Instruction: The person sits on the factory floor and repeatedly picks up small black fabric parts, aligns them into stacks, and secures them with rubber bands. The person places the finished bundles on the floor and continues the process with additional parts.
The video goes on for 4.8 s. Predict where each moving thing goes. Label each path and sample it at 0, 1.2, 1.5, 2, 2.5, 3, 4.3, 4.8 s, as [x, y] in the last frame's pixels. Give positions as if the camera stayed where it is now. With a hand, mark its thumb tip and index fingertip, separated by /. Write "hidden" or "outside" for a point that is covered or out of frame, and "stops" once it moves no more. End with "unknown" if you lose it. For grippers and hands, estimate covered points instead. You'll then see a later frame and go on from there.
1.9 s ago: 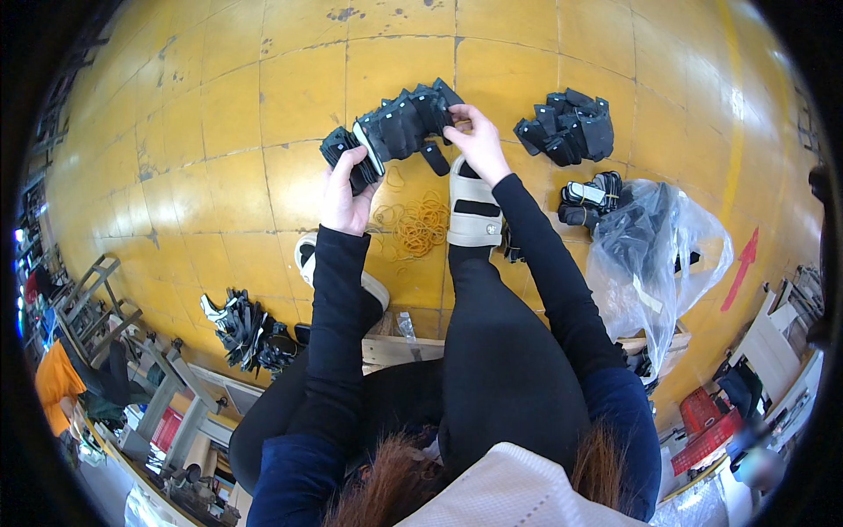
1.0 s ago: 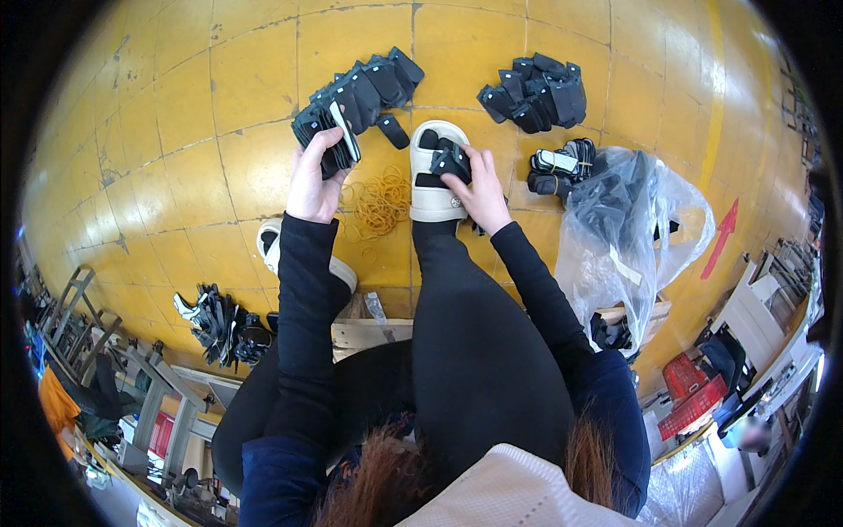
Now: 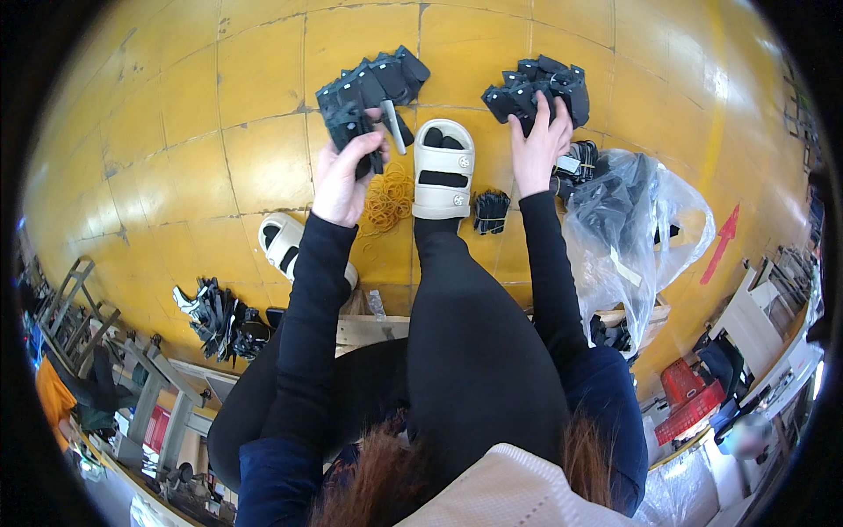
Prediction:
stack of black fabric parts: [353, 136] [330, 150] [333, 146] [347, 149] [346, 150] [337, 151] [334, 150] [365, 154]
black fabric part: hidden hidden hidden [375, 151] [380, 150] [367, 151] [395, 116] [391, 122]
left hand: [374, 134]/[376, 116] [345, 142]/[345, 127] [356, 145]/[346, 127] [371, 147]/[359, 132] [368, 145]/[352, 125] [353, 141]/[341, 130] [339, 144]/[326, 136] [380, 147]/[369, 136]
right hand: [515, 119]/[543, 96] [419, 142]/[415, 134] [402, 112]/[403, 97] [387, 147]/[383, 129] [388, 146]/[388, 118] [373, 157]/[372, 118] [394, 120]/[404, 115] [519, 96]/[521, 90]

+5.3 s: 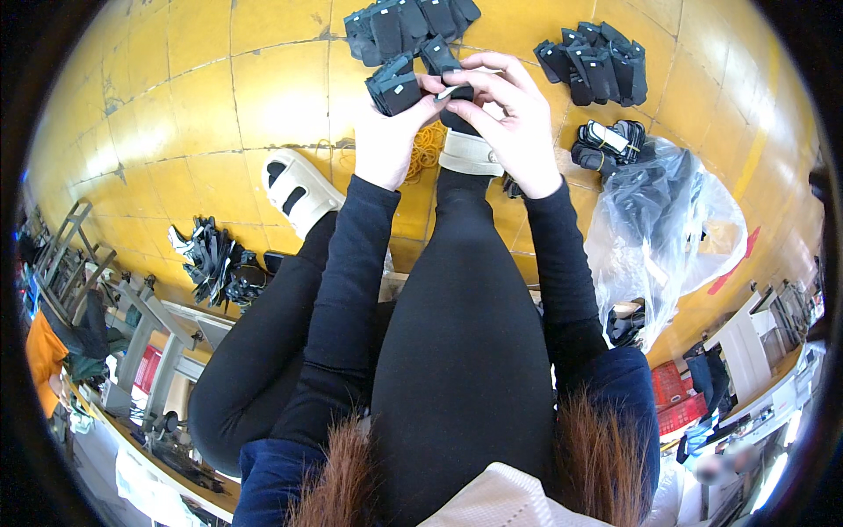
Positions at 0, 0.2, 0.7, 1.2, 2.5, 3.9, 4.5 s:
stack of black fabric parts: [395, 90] [389, 88] [398, 86] [396, 86] [393, 72] [409, 81] [408, 78]
black fabric part: [454, 92] [461, 75] [480, 66] hidden hidden hidden hidden
black fabric part: hidden hidden [449, 98] [443, 93] [445, 81] hidden hidden
black fabric part with white backing: hidden hidden hidden hidden hidden [463, 67] [512, 61]
left hand: [435, 97]/[427, 82] [430, 98]/[434, 80] [440, 93]/[428, 80] [432, 87]/[423, 84] [379, 58]/[402, 44] [425, 73]/[422, 48] [406, 64]/[415, 42]
right hand: [461, 107]/[454, 81] [471, 109]/[457, 94] [490, 87]/[490, 69] [497, 96]/[489, 67] [455, 87]/[459, 78] [470, 75]/[472, 67] [541, 63]/[534, 58]

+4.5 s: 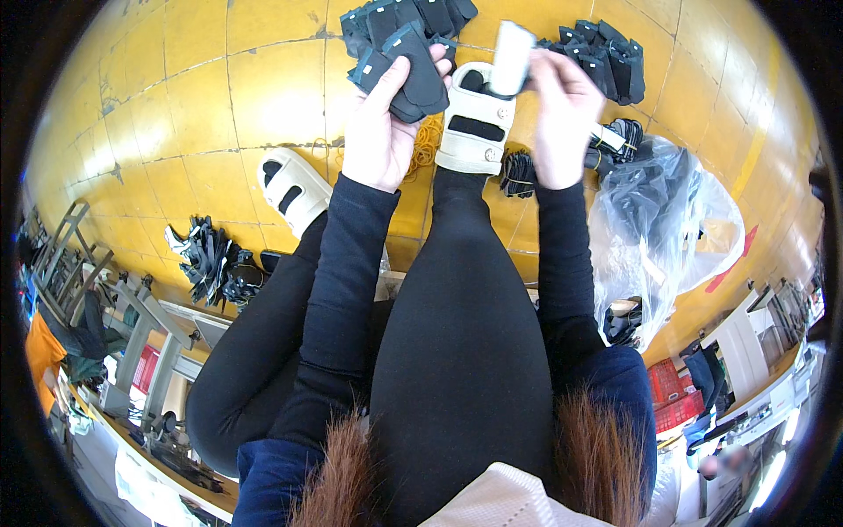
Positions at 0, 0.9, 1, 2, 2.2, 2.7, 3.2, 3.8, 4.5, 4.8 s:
stack of black fabric parts: [404, 76] [403, 87] [403, 87] [395, 81] [377, 80] [374, 93] [380, 104] [386, 109] [380, 103] [383, 100]
black fabric part with white backing: [510, 59] [637, 101] [636, 97] [591, 84] [591, 85] hidden hidden hidden hidden hidden
black fabric part with white backing: hidden hidden hidden hidden hidden hidden [425, 102] [442, 64] [427, 106] [431, 109]
left hand: [402, 63]/[412, 41] [388, 74]/[407, 60] [389, 75]/[408, 60] [380, 71]/[398, 56] [360, 72]/[376, 53] [375, 85]/[377, 61] [410, 95]/[411, 76] [436, 95]/[432, 73] [407, 85]/[409, 75] [416, 88]/[419, 80]
right hand: [538, 62]/[532, 56] [639, 100]/[641, 89] [638, 98]/[640, 86] [597, 91]/[601, 83] [599, 93]/[600, 84] [431, 58]/[436, 44] [435, 106]/[433, 84] [448, 93]/[450, 78] [436, 91]/[435, 88] [447, 89]/[444, 86]

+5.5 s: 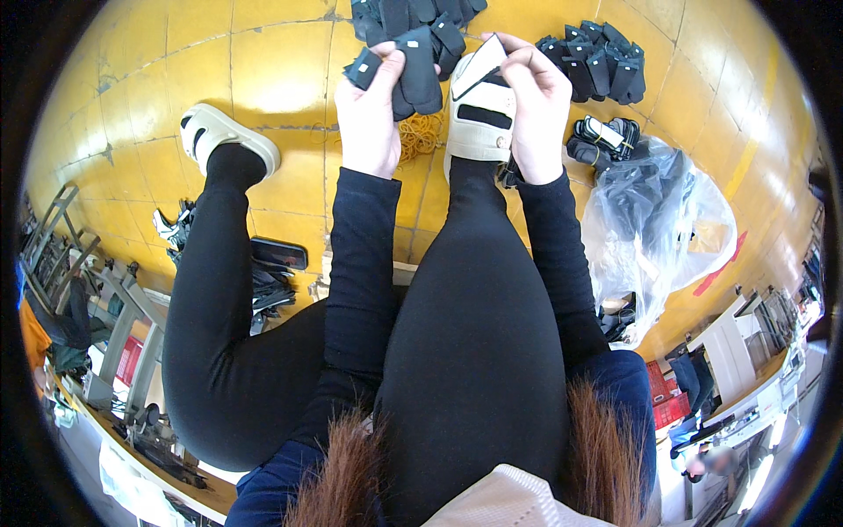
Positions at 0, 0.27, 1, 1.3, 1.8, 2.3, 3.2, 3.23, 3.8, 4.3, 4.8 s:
stack of black fabric parts: [402, 74] [411, 84] [397, 86] [400, 90] [385, 83] [408, 91] [407, 81] [410, 82] [433, 77] [436, 79] [418, 76]
black fabric part with white backing: [478, 67] [455, 84] [454, 86] [433, 92] [472, 72] [622, 80] hidden hidden hidden hidden hidden
black fabric part: hidden hidden hidden hidden hidden hidden hidden hidden [475, 63] [475, 66] [447, 38]
left hand: [398, 56]/[403, 43] [422, 68]/[419, 55] [396, 62]/[403, 55] [400, 65]/[416, 57] [369, 65]/[377, 51] [431, 82]/[424, 67] [385, 60]/[408, 49] [392, 61]/[413, 51] [416, 61]/[430, 47] [419, 67]/[428, 45] [402, 70]/[401, 54]
right hand: [506, 62]/[496, 68] [455, 78]/[455, 62] [462, 83]/[456, 59] [446, 96]/[437, 78] [494, 75]/[481, 62] [614, 80]/[621, 64] [431, 78]/[428, 44] [432, 79]/[429, 45] [466, 69]/[474, 49] [474, 61]/[471, 52] [455, 39]/[461, 17]

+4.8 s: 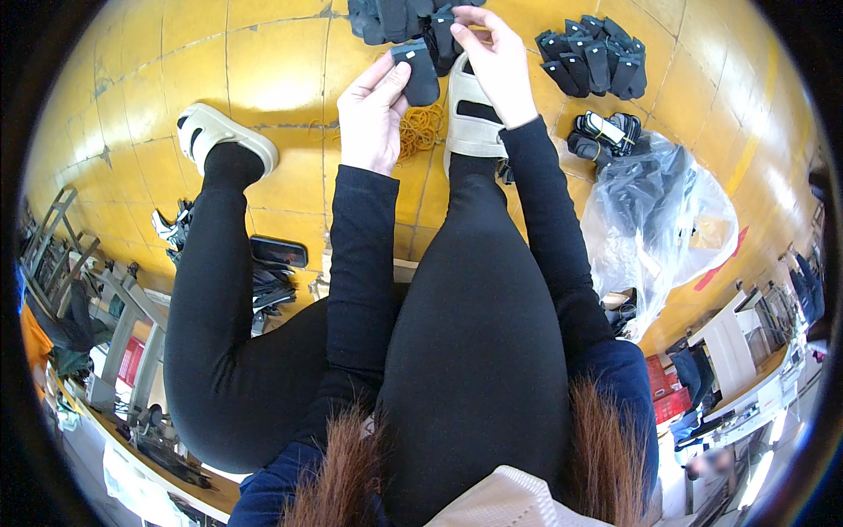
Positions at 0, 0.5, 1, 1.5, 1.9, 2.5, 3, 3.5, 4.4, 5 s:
stack of black fabric parts: [416, 72] [430, 73] [429, 87] [441, 81] [451, 77] [444, 68] [451, 86] [473, 67] hidden hidden
bundle of black fabric parts: [506, 171] [506, 171] [506, 171] [506, 171] [506, 171] [506, 171] [506, 171] [506, 171] [520, 161] [572, 276]
left hand: [400, 67]/[398, 50] [428, 73]/[415, 53] [406, 68]/[402, 47] [412, 65]/[407, 43] [422, 68]/[429, 52] [436, 72]/[430, 46] [424, 75]/[432, 63] [433, 66]/[465, 75] [441, 67]/[452, 59] [362, 6]/outside
right hand: [454, 34]/[459, 12] [444, 84]/[447, 64] [467, 91]/[450, 63] [459, 85]/[465, 44] [463, 79]/[468, 54] [453, 88]/[451, 63] [479, 74]/[475, 55] [480, 96]/[475, 58] [498, 173]/[527, 144] [436, 171]/[452, 130]

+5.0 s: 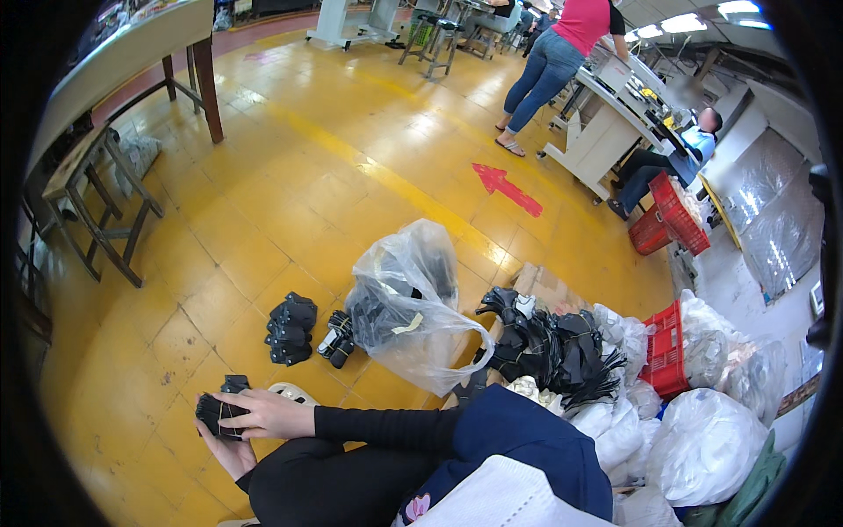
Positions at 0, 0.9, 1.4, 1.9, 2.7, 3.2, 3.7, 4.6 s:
bundle of black fabric parts: [221, 416] [205, 444] [190, 456] [189, 470] [201, 480] [194, 470] [225, 446] [231, 431]
yellow rubber band: [219, 418] [237, 432] [231, 448] [238, 438] [259, 435] hidden hidden hidden
left hand: [198, 421]/[204, 397] [179, 433]/[183, 418] [170, 451]/[167, 438] [171, 463]/[163, 442] [182, 485]/[184, 472] [178, 465]/[173, 444] [202, 425]/[208, 401] [208, 418]/[220, 396]
right hand: [247, 439]/[230, 426] [270, 435]/[275, 431] [260, 442]/[264, 437] [263, 428]/[266, 424] [270, 430]/[272, 428] [276, 430]/[278, 426] [234, 442]/[211, 406] [236, 440]/[229, 416]

